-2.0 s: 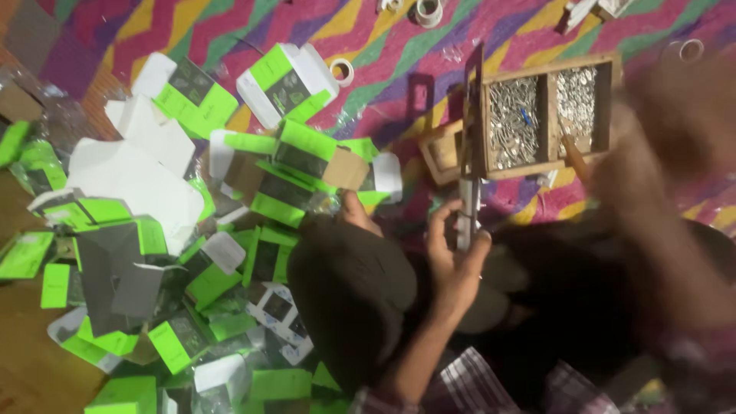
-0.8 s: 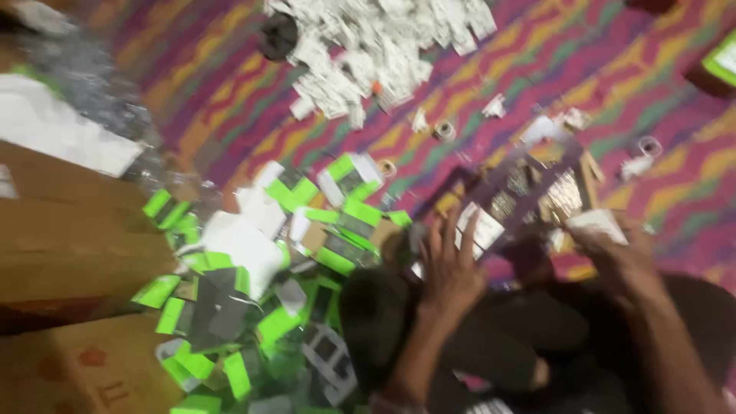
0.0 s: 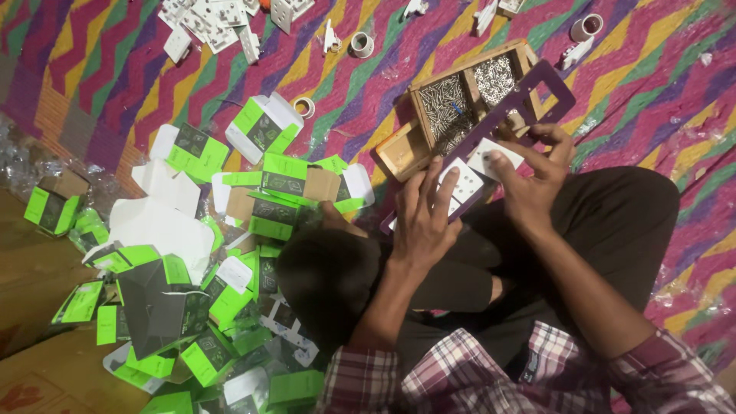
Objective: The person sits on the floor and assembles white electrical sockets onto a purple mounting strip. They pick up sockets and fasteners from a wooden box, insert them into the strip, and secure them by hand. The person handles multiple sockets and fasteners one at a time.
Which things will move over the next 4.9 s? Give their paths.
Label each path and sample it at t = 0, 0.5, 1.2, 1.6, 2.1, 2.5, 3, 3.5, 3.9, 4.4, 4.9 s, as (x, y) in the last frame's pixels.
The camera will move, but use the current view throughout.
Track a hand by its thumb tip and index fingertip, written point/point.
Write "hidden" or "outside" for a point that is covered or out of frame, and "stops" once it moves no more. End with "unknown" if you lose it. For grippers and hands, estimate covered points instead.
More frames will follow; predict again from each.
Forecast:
purple mounting strip: (483, 149) (467, 158) (456, 134) (441, 124) (425, 114) (420, 140) (396, 131) (371, 126) (382, 108) (369, 83) (358, 74)
white five-pin socket: (495, 159) (478, 163) (459, 135) (446, 123) (424, 117) (412, 147) (390, 137) (368, 132) (380, 116) (366, 92) (356, 82)
left hand: (453, 217)/(454, 170) (439, 217)/(450, 185) (430, 199)/(431, 160) (419, 177)/(414, 121) (429, 151)/(401, 89) (421, 178)/(384, 123) (408, 158)/(370, 124) (387, 151)/(344, 118) (394, 136)/(354, 101) (380, 113)/(340, 88) (370, 100)/(328, 72)
right hand: (492, 158)/(502, 144) (479, 158)/(487, 147) (465, 135)/(520, 108) (447, 124)/(451, 113) (421, 126)/(433, 109) (424, 153)/(426, 141) (452, 69)/(452, 45) (426, 82)/(431, 64) (388, 81)/(383, 60) (385, 73)/(377, 53) (418, 22)/(426, 6)

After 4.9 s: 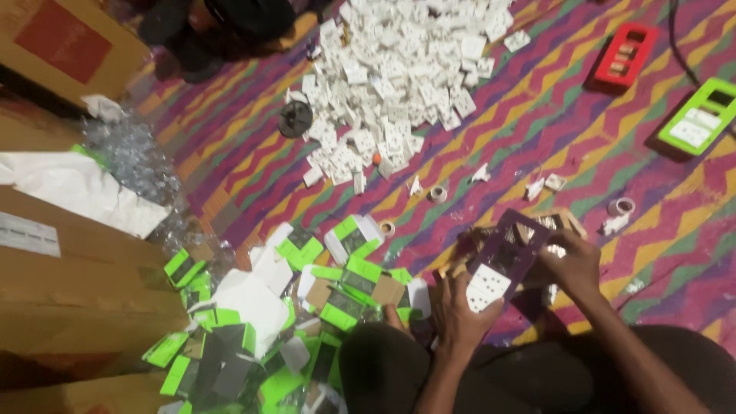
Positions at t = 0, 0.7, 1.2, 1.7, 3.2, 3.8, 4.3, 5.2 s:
purple mounting strip: (492, 278) (498, 296) (502, 297) (497, 289) (482, 247) (484, 238) (487, 230) (449, 211)
white five-pin socket: (490, 283) (495, 301) (499, 302) (491, 296) (483, 247) (483, 237) (485, 229) (447, 202)
left hand: (499, 299)/(469, 271) (503, 322)/(474, 293) (506, 323)/(481, 294) (505, 315)/(481, 288) (487, 269)/(463, 242) (486, 259)/(468, 233) (500, 273)/(478, 221) (454, 230)/(444, 205)
right hand: (538, 245)/(544, 235) (578, 245)/(577, 238) (518, 296)/(513, 290) (501, 303)/(497, 291) (479, 247)/(504, 224) (482, 237)/(504, 218) (487, 221)/(508, 210) (521, 195)/(525, 186)

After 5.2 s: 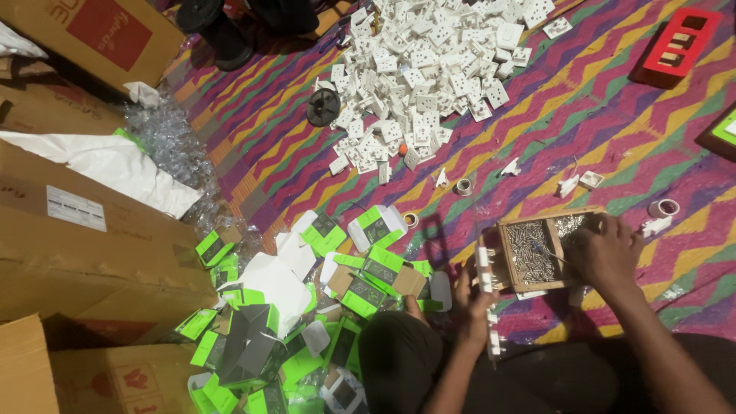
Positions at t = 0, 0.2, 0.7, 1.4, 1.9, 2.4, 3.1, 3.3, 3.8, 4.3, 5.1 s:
purple mounting strip: (485, 267) (485, 270) (492, 277) (505, 298) (503, 293) (494, 282) (491, 276) (486, 275) (482, 272) (489, 270) (491, 244)
white five-pin socket: (483, 256) (486, 257) (493, 264) (507, 288) (505, 280) (494, 266) (492, 260) (486, 259) (481, 256) (488, 255) (491, 240)
left hand: (490, 291)/(479, 257) (480, 292)/(507, 274) (476, 301)/(514, 276) (481, 326)/(520, 302) (480, 312)/(516, 303) (473, 297)/(512, 284) (469, 294)/(513, 278) (464, 289)/(499, 270) (461, 290)/(494, 271) (468, 291)/(503, 272) (504, 273)/(487, 245)
right hand: (567, 247)/(573, 236) (569, 252)/(575, 239) (571, 244)/(577, 241) (527, 288)/(526, 293) (522, 281)/(518, 284) (517, 281)/(514, 272) (536, 276)/(521, 250) (521, 286)/(503, 259) (519, 287)/(500, 253) (527, 276)/(501, 248) (521, 256)/(517, 239)

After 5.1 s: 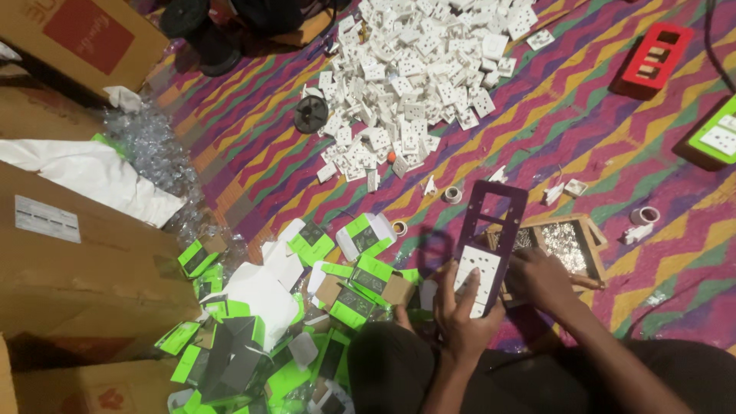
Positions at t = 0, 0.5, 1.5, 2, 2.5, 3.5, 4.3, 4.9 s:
purple mounting strip: (480, 267) (488, 278) (494, 293) (491, 293) (482, 274) (489, 273) (503, 282) (504, 283)
white five-pin socket: (480, 262) (490, 272) (495, 289) (492, 287) (482, 270) (490, 261) (508, 269) (508, 270)
left hand: (493, 296)/(475, 268) (500, 307)/(486, 280) (505, 331)/(493, 298) (503, 329)/(493, 297) (498, 308)/(494, 276) (488, 293)/(483, 261) (503, 297)/(501, 264) (503, 298)/(501, 265)
right hand: (510, 275)/(505, 257) (517, 282)/(519, 270) (525, 304)/(520, 292) (508, 301)/(512, 291) (545, 257)/(549, 245) (551, 240)/(556, 239) (513, 269)/(513, 266) (514, 273)/(511, 268)

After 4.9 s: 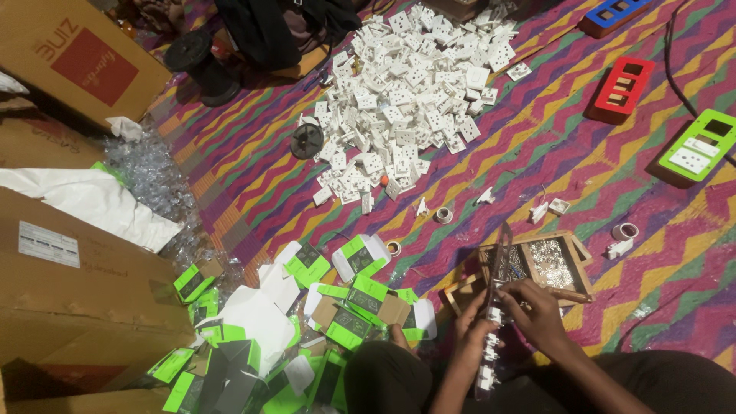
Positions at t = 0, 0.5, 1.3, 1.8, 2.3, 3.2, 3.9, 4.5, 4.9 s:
purple mounting strip: (495, 308) (499, 309) (505, 311) (507, 313) (508, 312) (510, 308) (514, 308) (516, 308) (518, 316)
white five-pin socket: (498, 294) (503, 297) (508, 300) (510, 300) (512, 299) (513, 296) (518, 296) (518, 299) (523, 305)
left hand: (494, 323)/(491, 290) (498, 325)/(496, 291) (505, 326)/(503, 293) (507, 325)/(506, 294) (507, 327)/(505, 296) (508, 321)/(507, 294) (512, 320)/(510, 292) (512, 329)/(509, 298) (515, 334)/(512, 303)
right hand: (504, 297)/(501, 292) (511, 299)/(506, 295) (517, 300)/(512, 295) (518, 302)/(516, 297) (521, 303)/(517, 298) (521, 297)/(519, 291) (526, 298)/(522, 293) (520, 292)/(524, 292) (530, 297)/(534, 297)

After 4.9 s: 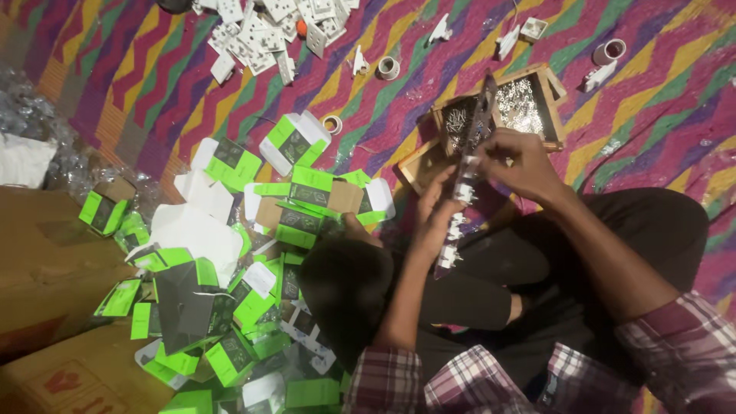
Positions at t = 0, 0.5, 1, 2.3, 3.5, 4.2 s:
purple mounting strip: (465, 182) (466, 182) (468, 184) (451, 176) (436, 170) (450, 179)
white five-pin socket: (469, 169) (470, 173) (472, 174) (454, 163) (435, 168) (454, 177)
left hand: (461, 203)/(458, 169) (460, 204)/(459, 171) (459, 201)/(456, 169) (453, 193)/(447, 158) (436, 211)/(425, 173) (449, 223)/(439, 176)
right hand: (477, 159)/(482, 158) (483, 158)/(482, 157) (480, 152)/(484, 152) (458, 156)/(463, 146) (568, 77)/(568, 76) (587, 68)/(607, 71)

